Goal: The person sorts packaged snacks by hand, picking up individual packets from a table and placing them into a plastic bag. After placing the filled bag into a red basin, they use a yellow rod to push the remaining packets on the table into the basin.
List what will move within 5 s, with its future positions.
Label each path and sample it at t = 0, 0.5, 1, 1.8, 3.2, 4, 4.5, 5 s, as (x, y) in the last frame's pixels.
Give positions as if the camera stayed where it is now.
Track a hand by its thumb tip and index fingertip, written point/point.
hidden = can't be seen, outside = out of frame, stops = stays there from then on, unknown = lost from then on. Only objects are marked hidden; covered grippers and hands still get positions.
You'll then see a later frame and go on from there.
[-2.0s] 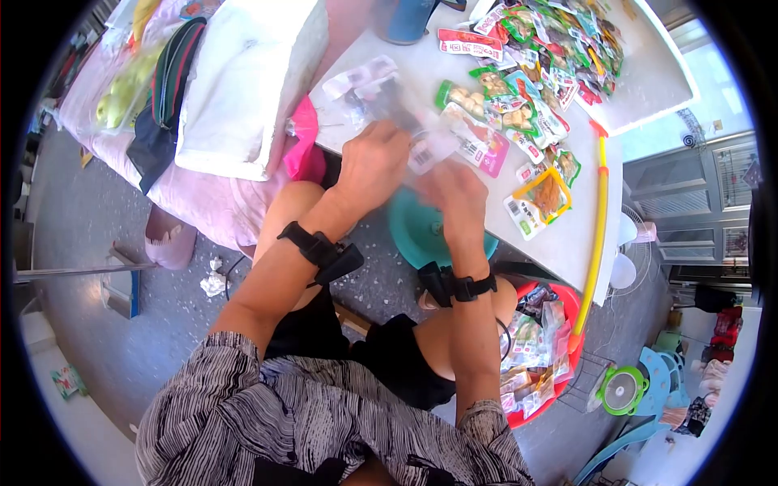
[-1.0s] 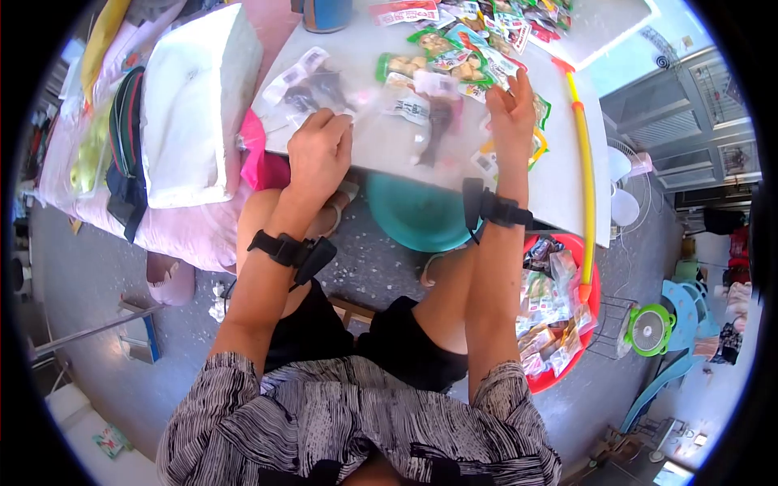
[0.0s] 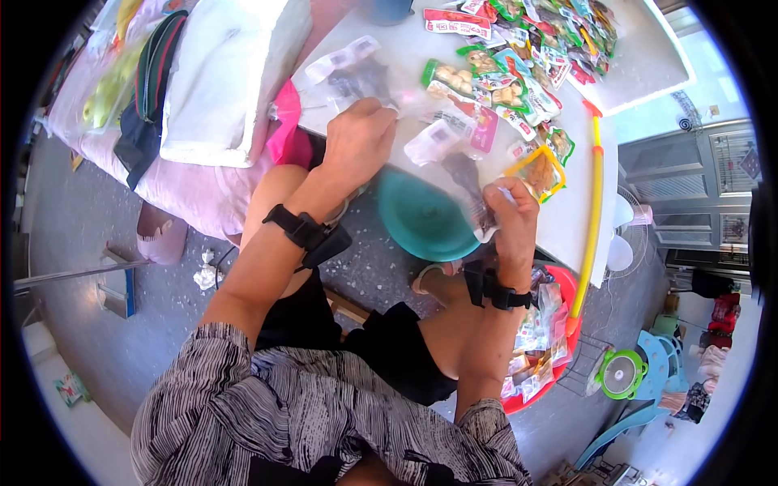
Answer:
clear plastic bag with dark snacks: (357, 80) (352, 76) (352, 73) (354, 78) (374, 80) (402, 204) (464, 387) (535, 327)
dark snack packet with white label: (458, 173) (441, 151) (434, 140) (373, 79) (372, 78) (396, 206) (458, 392) (535, 327)
left hand: (389, 123)/(394, 115) (379, 117)/(383, 108) (373, 114)/(378, 105) (384, 124)/(389, 110) (391, 138)/(397, 104) (326, 116)/(326, 117) (483, 338)/(495, 319) (441, 280)/(453, 258)
right hand: (491, 187)/(491, 188) (473, 158)/(474, 161) (462, 148)/(464, 152) (409, 117)/(406, 108) (420, 98)/(422, 98) (467, 220)/(542, 179) (466, 401)/(471, 380) (547, 338)/(541, 339)

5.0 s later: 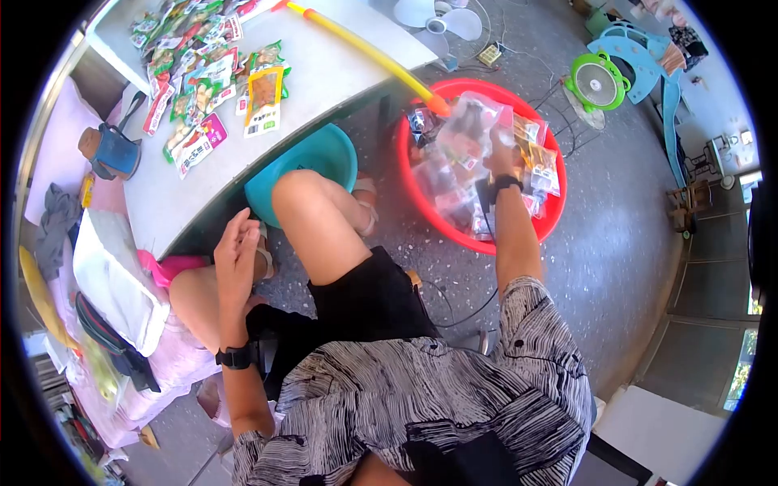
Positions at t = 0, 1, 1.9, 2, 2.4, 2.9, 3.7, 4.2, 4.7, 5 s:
clear plastic bag: hidden hidden (150, 184) (158, 191) (157, 196) (152, 190) (147, 196) (151, 204) (151, 205) (150, 215)
green-edged snack packet: (181, 107) (181, 107) (181, 107) (181, 107) (181, 107) (181, 107) (181, 107) (181, 107) (169, 106) (183, 183)
left hand: (253, 231)/(250, 210) (138, 315)/(134, 313) (158, 196)/(153, 198) (174, 195)/(163, 194) (189, 192)/(191, 193) (156, 204)/(158, 204) (172, 208)/(169, 207) (186, 206)/(181, 207) (185, 207)/(181, 206) (177, 207)/(178, 207)
right hand: (481, 137)/(486, 142) (129, 203)/(126, 201) (174, 193)/(180, 198) (182, 181)/(189, 188) (179, 171)/(191, 176) (188, 178)/(199, 177) (183, 139)/(186, 128) (184, 98)/(194, 82) (170, 107)/(175, 95) (188, 175)/(190, 167)

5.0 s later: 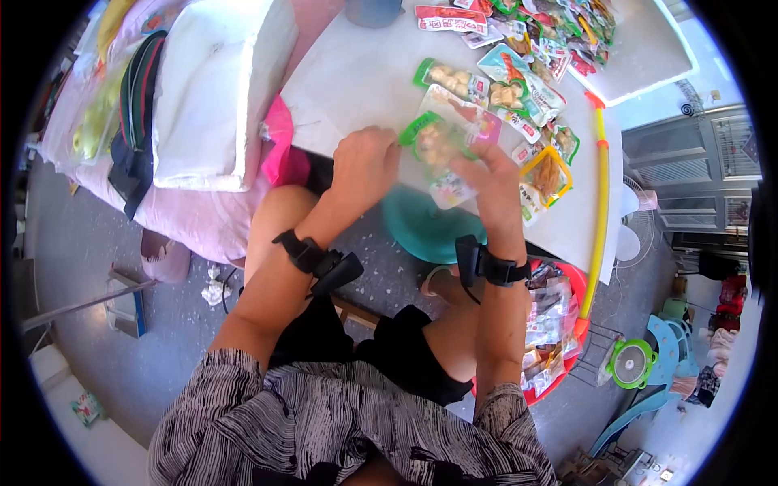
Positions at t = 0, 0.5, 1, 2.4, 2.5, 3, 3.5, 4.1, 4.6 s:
clear plastic bag: (353, 103) (366, 108) (365, 92) stops
green-edged snack packet: (438, 153) (427, 153) (415, 120) (379, 79) stops
green-edged snack packet: (508, 96) (508, 96) (508, 96) (508, 96) (508, 96) (508, 96) (520, 96) (476, 174) (478, 164)
left hand: (390, 147)/(390, 146) (405, 158)/(416, 138) (397, 150)/(408, 130) (365, 155)/(370, 133) (365, 150)/(369, 132) (375, 151)/(375, 134) (374, 146)/(375, 134) (379, 142)/(378, 128) (384, 135)/(384, 128)
right hand: (454, 161)/(461, 155) (440, 163)/(442, 145) (436, 157)/(438, 164) (382, 177)/(384, 130) (423, 153)/(433, 128) (509, 103)/(531, 111) (537, 111)/(542, 110) (502, 159)/(526, 149) (487, 177)/(499, 176)

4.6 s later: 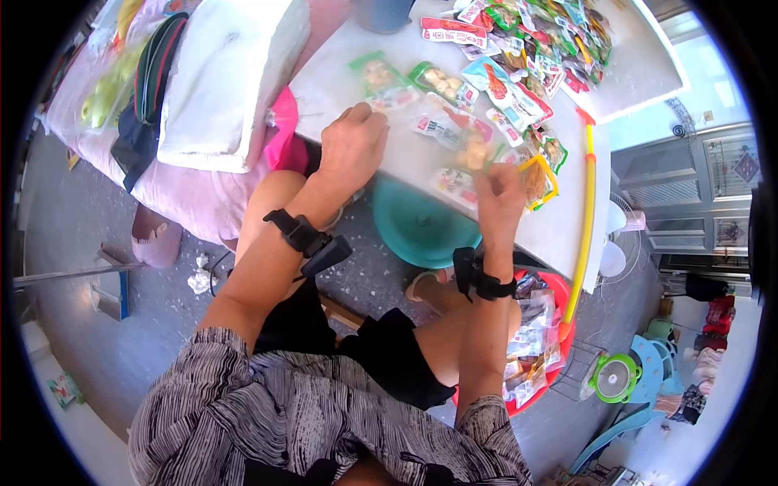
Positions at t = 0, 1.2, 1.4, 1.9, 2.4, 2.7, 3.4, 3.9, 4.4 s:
clear plastic bag: (371, 87) (344, 93) (338, 89) (345, 89) stops
green-edged snack packet: (382, 79) (368, 81) (363, 76) (370, 77) (370, 77) (370, 77) (370, 73) (360, 70) hidden
green-edged snack packet: (468, 162) (343, 99) (338, 84) (338, 84) (338, 84) (338, 84) (333, 81) (327, 78) (320, 82)
green-edged snack packet: (442, 84) (442, 84) (442, 84) (442, 84) (447, 79) (473, 67) (390, 135) (380, 98) (365, 92)
left hand: (383, 128)/(383, 122) (368, 130)/(369, 123) (368, 127)/(368, 117) (359, 129)/(353, 127) (358, 126)/(352, 120) (356, 124)/(353, 125) (364, 127)/(371, 112) (365, 125)/(370, 110) (364, 126)/(375, 108)
right hand: (476, 175)/(487, 175) (377, 130)/(374, 133) (372, 135)/(375, 134) (463, 84)/(465, 82) (444, 96)/(467, 89) (455, 86)/(476, 79) (389, 144)/(393, 127) (388, 123)/(388, 108) (392, 125)/(392, 126)

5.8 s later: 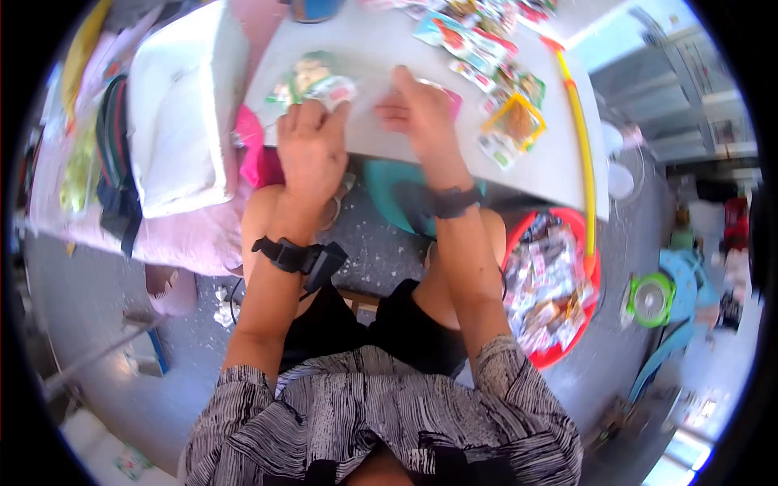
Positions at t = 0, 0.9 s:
clear plastic bag: (316, 91) (558, 302)
green-edged snack packet: (319, 79) (542, 285)
left hand: (334, 124)/(347, 105) (356, 118)/(339, 85)
right hand: (401, 71)/(386, 88) (570, 309)/(551, 295)

